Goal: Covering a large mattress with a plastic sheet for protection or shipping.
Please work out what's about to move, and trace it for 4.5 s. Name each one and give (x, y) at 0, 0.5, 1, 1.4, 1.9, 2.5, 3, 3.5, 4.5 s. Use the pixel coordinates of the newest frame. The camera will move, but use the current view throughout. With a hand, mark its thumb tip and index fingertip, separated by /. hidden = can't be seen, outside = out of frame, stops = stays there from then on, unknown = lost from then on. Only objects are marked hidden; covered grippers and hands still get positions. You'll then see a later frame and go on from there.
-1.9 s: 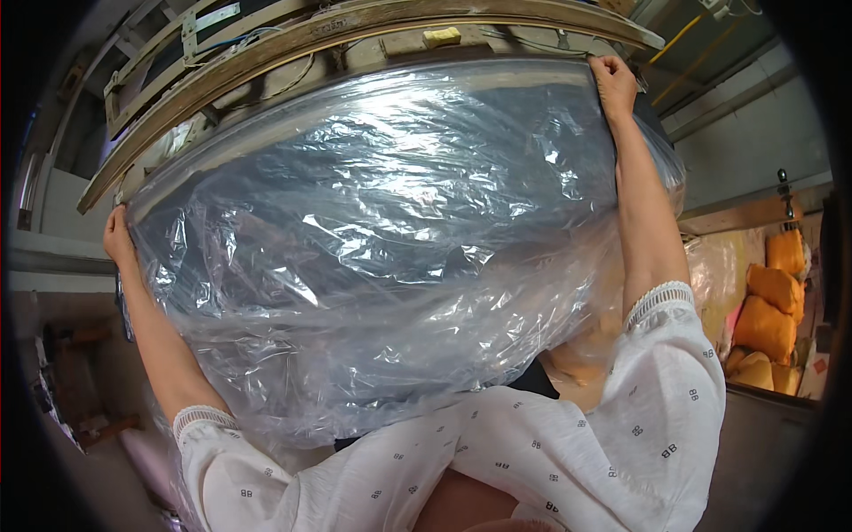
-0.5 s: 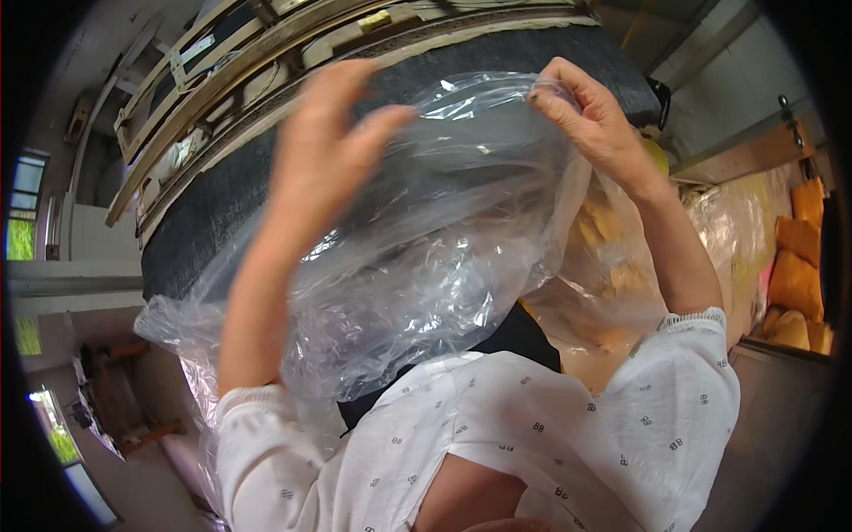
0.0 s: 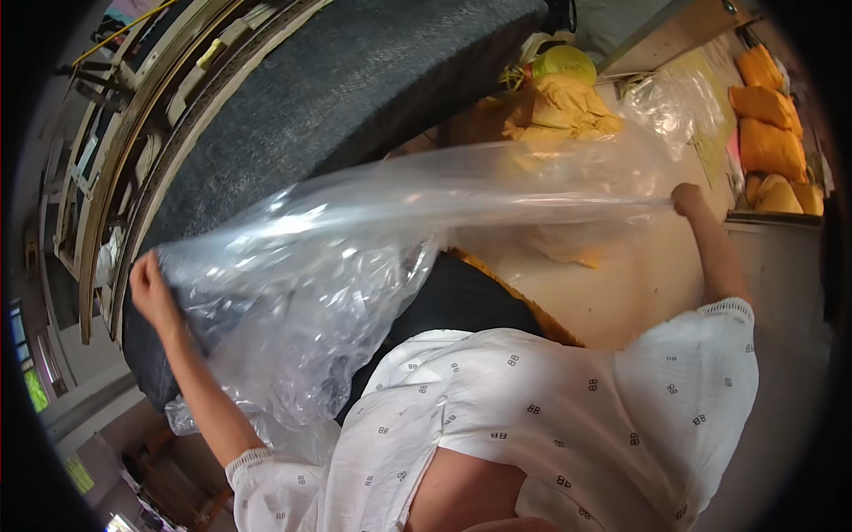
clear plastic sheet: (353, 253) (338, 218) (337, 211) (290, 275) (277, 292) (239, 316) (274, 262) (290, 239) (286, 237)
left hand: (152, 256)/(153, 254) (163, 388)/(171, 392) (161, 394)/(168, 399) (140, 344)/(144, 344) (127, 333)/(132, 333) (127, 321)/(130, 321) (137, 351)/(138, 349) (141, 360)/(142, 360) (140, 428)/(137, 424)
right hand: (676, 199)/(677, 196) outside outside outside (202, 199)/(195, 188) (213, 307)/(205, 297) (531, 33)/(504, 20) (522, 57)/(522, 46) outside

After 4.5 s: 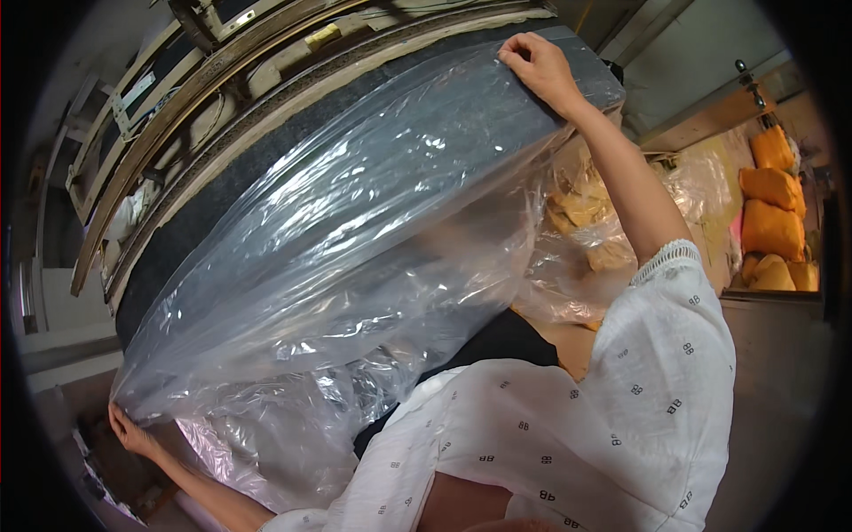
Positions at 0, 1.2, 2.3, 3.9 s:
clear plastic sheet: (359, 253) (326, 251) (318, 236) (486, 214)
left hand: (113, 408)/(111, 401) (110, 324)/(111, 322) (96, 313)/(98, 311) (442, 117)/(442, 108)
right hand: (506, 52)/(510, 50) (490, 4)/(493, 5) outside (539, 99)/(533, 84)

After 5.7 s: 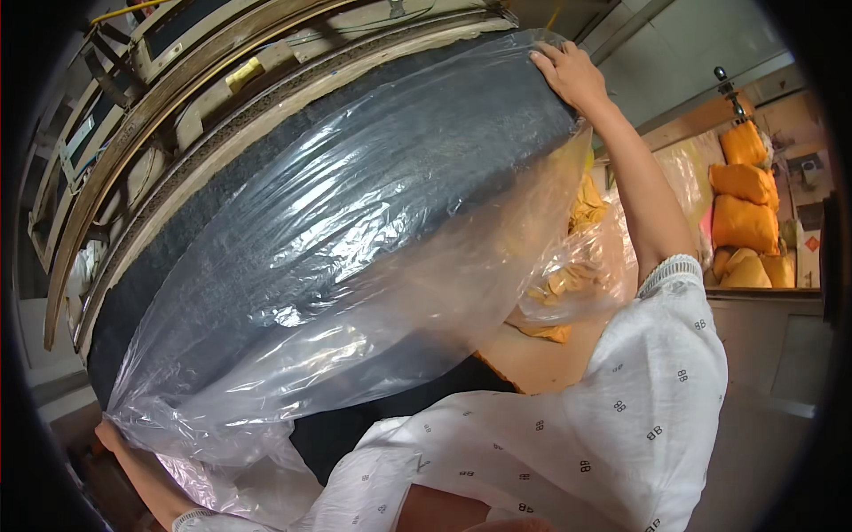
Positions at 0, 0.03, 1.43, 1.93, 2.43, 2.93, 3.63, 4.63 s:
clear plastic sheet: (353, 253) (351, 254) (247, 338) (248, 401) (313, 373) (317, 310) (330, 344) (311, 381)
left hand: (98, 398)/(99, 398) (94, 400)/(96, 400) (86, 354)/(87, 356) (87, 363)/(87, 360) (88, 354)/(89, 353) (96, 384)/(95, 383) (95, 388)/(93, 387) unknown
right hand: (540, 56)/(541, 45) (536, 56)/(538, 44) (365, 235)/(351, 224) unknown

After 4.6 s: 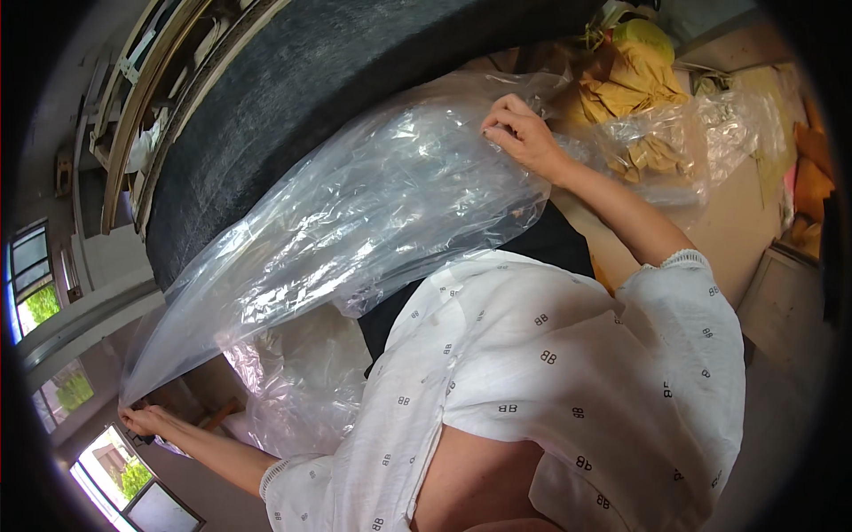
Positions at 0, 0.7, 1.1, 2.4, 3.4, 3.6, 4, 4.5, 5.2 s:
clear plastic sheet: (366, 219) (361, 110) (360, 139) (321, 143) (331, 115) (335, 110) (336, 126) (371, 102) (351, 156)
left hand: (118, 405)/(117, 403) (138, 311)/(138, 303) (152, 356)/(151, 353) (144, 231)/(145, 230) (136, 244)/(141, 239) (139, 235)/(144, 233) (131, 313)/(130, 317) outside (220, 266)/(226, 274)
right hand: (491, 136)/(491, 132) outside outside outside outside outside outside outside (401, 28)/outside

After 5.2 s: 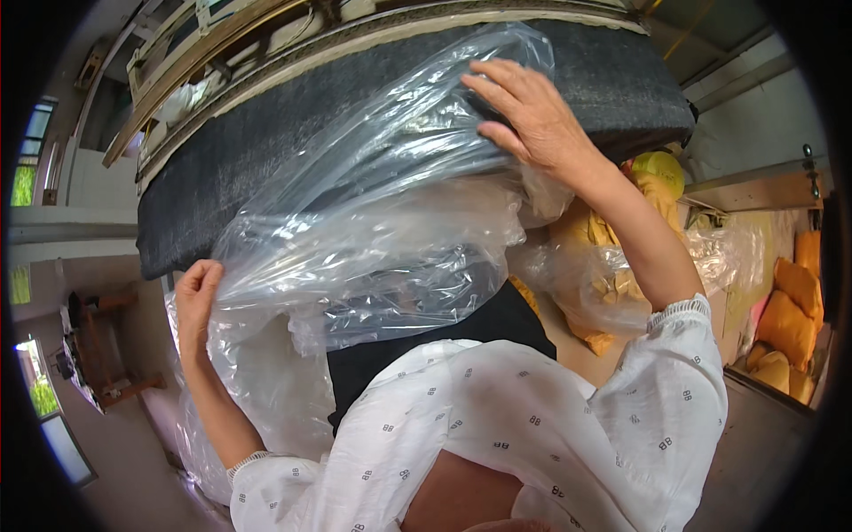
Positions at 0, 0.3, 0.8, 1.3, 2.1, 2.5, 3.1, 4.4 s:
clear plastic sheet: (379, 213) (348, 219) (349, 233) (356, 231) (373, 211) (371, 222) (382, 218) (375, 183)
left hand: (218, 268)/(220, 277) (183, 218)/(183, 223) (188, 144)/(187, 145) (189, 146)/(188, 148) (189, 152)/(191, 154) (188, 148)/(190, 150) (187, 150)/(189, 152) (189, 156)/(192, 154)
right hand: (487, 128)/(478, 80) (485, 91)/(494, 65) (503, 245)/(502, 230) (496, 252)/(496, 249) (530, 191)/(504, 191) (535, 291)/(491, 284) (593, 243)/(557, 272) (519, 39)/(523, 36)

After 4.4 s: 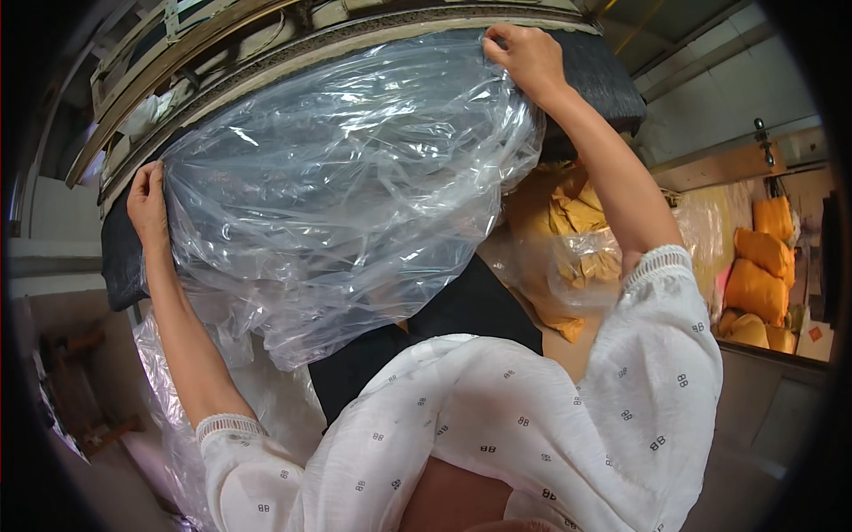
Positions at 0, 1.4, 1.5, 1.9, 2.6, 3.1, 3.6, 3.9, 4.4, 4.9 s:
clear plastic sheet: (353, 186) (321, 187) (323, 183) (330, 187) (324, 173) (354, 222) (418, 279) (412, 293) (357, 358) (505, 216)
left hand: (156, 168)/(159, 166) (141, 164)/(147, 162) (147, 147)/(148, 145) (158, 128)/(156, 139) (137, 154)/(138, 153) (149, 194)/(144, 174) (467, 156)/(462, 151) (462, 196)/(463, 182) outside (200, 184)/(204, 180)
right hand: (489, 44)/(493, 40) (475, 8)/(478, 8) (472, 6)/(477, 6) (479, 7)/(502, 4) (476, 19)/(492, 27) (507, 133)/(502, 140) (504, 237)/(472, 228) (486, 228)/(463, 212) (501, 128)/(486, 132) (753, 119)/(758, 102)

